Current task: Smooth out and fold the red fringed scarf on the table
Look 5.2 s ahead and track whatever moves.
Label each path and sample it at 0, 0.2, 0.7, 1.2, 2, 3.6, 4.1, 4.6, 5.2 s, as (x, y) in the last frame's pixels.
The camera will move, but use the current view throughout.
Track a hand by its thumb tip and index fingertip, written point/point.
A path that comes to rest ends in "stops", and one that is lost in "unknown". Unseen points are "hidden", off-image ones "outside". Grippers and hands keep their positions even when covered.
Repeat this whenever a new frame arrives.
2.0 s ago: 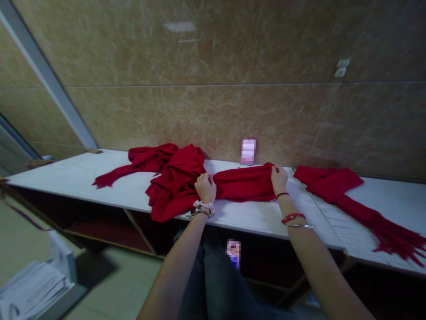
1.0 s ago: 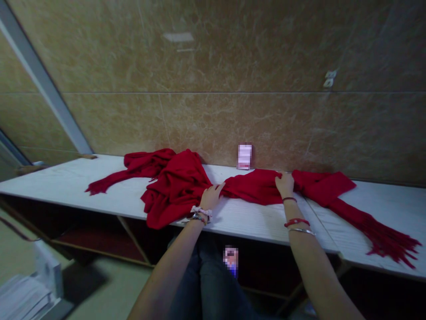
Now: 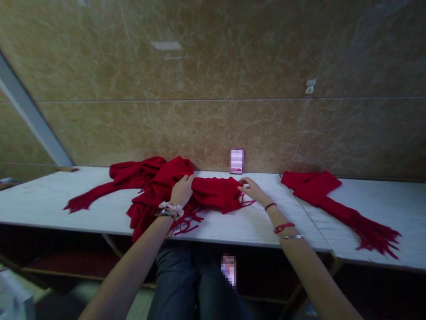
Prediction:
red fringed scarf: (214, 194) (214, 198) (214, 193) (219, 187) (218, 194) (228, 196) (229, 199) (230, 200) (233, 201)
left hand: (189, 187)/(198, 178) (195, 201)/(209, 192) (217, 207)/(221, 200) (199, 186)/(206, 182) (221, 205)/(223, 200) (217, 199)/(217, 198) (216, 194)/(218, 194) (222, 200)/(219, 192) (228, 202)/(223, 192)
right hand: (239, 189)/(237, 184) (232, 205)/(228, 201) (235, 195)/(235, 189) unknown

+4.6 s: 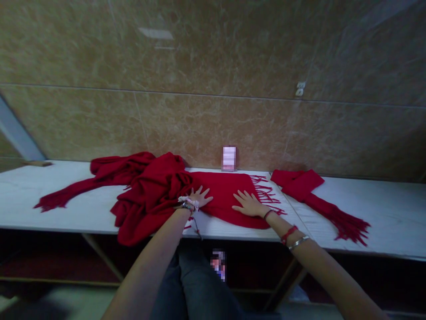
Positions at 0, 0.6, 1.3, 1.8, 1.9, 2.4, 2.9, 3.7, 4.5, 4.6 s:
red fringed scarf: (221, 197) (223, 198) (227, 198) (224, 200) (227, 199) (223, 203) (228, 203) (224, 197) (224, 194) (225, 193)
right hand: (231, 207)/(233, 195) (228, 193)/(233, 184) (242, 187)/(243, 181) (231, 186)/(231, 181) (240, 185)/(240, 180) (218, 183)/(218, 177) (242, 181)/(243, 177) (244, 210)/(241, 200) (242, 208)/(239, 199) (246, 207)/(243, 198)

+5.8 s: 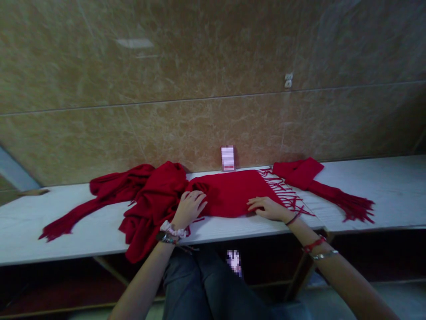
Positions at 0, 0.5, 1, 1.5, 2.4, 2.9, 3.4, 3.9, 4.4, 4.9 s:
red fringed scarf: (228, 193) (224, 193) (222, 195) (224, 194) (215, 190) (211, 187) (209, 191) (216, 193) (218, 191) (220, 192)
left hand: (204, 201)/(204, 195) (149, 206)/(161, 199) (190, 202)/(194, 186) (190, 191)/(193, 189) (155, 182)/(154, 183) (147, 180)/(145, 183) (173, 175)/(175, 174) (213, 190)/(213, 184) stops
right hand: (257, 211)/(247, 212) (256, 211)/(247, 212) (255, 209)/(247, 210) (254, 204)/(249, 205) (273, 194)/(268, 195) (267, 166)/(263, 165) (253, 170)/(251, 172) (259, 171)/(255, 169) (248, 177)/(243, 175) (254, 175)/(253, 170)

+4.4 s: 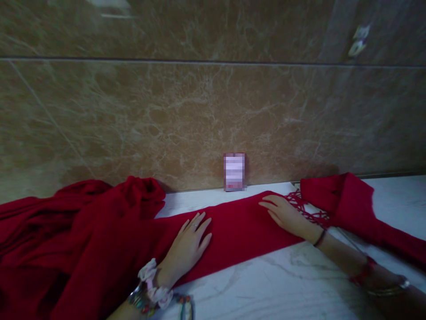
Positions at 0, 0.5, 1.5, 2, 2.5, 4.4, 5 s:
red fringed scarf: (221, 235) (224, 234) (232, 231) (232, 232) (233, 232) (234, 245) (232, 245)
left hand: (208, 235)/(211, 220) (207, 235)/(212, 222) (217, 242)/(217, 248) (217, 240)/(215, 249) (216, 239)/(216, 247) (215, 249)/(220, 240) (217, 221)/(219, 208)
right hand: (270, 208)/(260, 202) (276, 202)/(273, 193) (294, 230)/(291, 233) (295, 227)/(294, 233) (294, 229)/(293, 233) (299, 243)/(298, 241) (277, 218)/(268, 208)

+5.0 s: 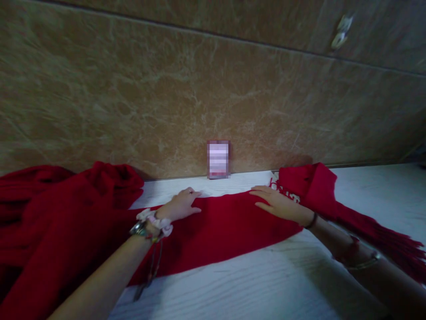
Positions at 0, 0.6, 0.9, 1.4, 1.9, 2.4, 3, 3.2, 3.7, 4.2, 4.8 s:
red fringed scarf: (213, 229) (211, 230) (211, 229) (208, 226) (207, 215) (204, 206) (201, 202) (201, 200) (203, 183) (203, 191) (219, 221)
left hand: (199, 208)/(201, 196) (201, 203)/(204, 202) (198, 198)/(202, 198) (194, 199)/(198, 197) (193, 193)/(196, 192) (185, 188)/(187, 183) (176, 188)/(177, 182) (176, 188)/(173, 185) (161, 176)/(156, 178) (155, 179)/(150, 181) (209, 199)/(208, 191)
right hand: (255, 203)/(248, 194) (246, 196)/(241, 194) (253, 192)/(250, 192) (251, 188)/(248, 188) (257, 186)/(256, 186) (257, 172)/(257, 172) (262, 171)/(256, 172) (265, 167)/(260, 168) (278, 151)/(277, 149) (298, 149)/(298, 147) (259, 179)/(254, 178)

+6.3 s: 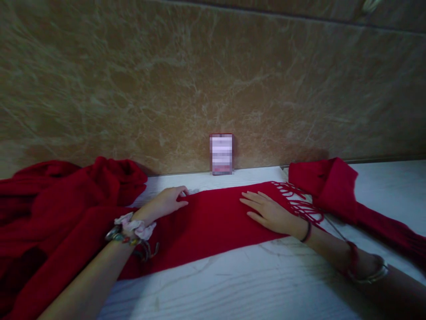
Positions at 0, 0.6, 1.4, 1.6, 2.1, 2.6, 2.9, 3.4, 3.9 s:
red fringed scarf: (210, 222) (209, 222) (200, 221) (197, 223) (196, 220) (196, 220) (197, 219) (207, 217) (212, 217)
left hand: (187, 202)/(189, 198) (183, 197)/(180, 198) (182, 196)/(183, 196) (184, 195)/(184, 194) (187, 193)/(182, 194) (188, 193)/(187, 190) (187, 191)/(181, 191) (196, 200)/(200, 188) (202, 224)/(196, 201)
right hand: (249, 215)/(239, 201) (249, 215)/(239, 202) (223, 192)/(221, 188) (219, 193)/(219, 191) (220, 184)/(220, 187) (220, 190)/(222, 189) (219, 184)/(222, 188) (225, 183)/(220, 179) (249, 193)/(241, 185)

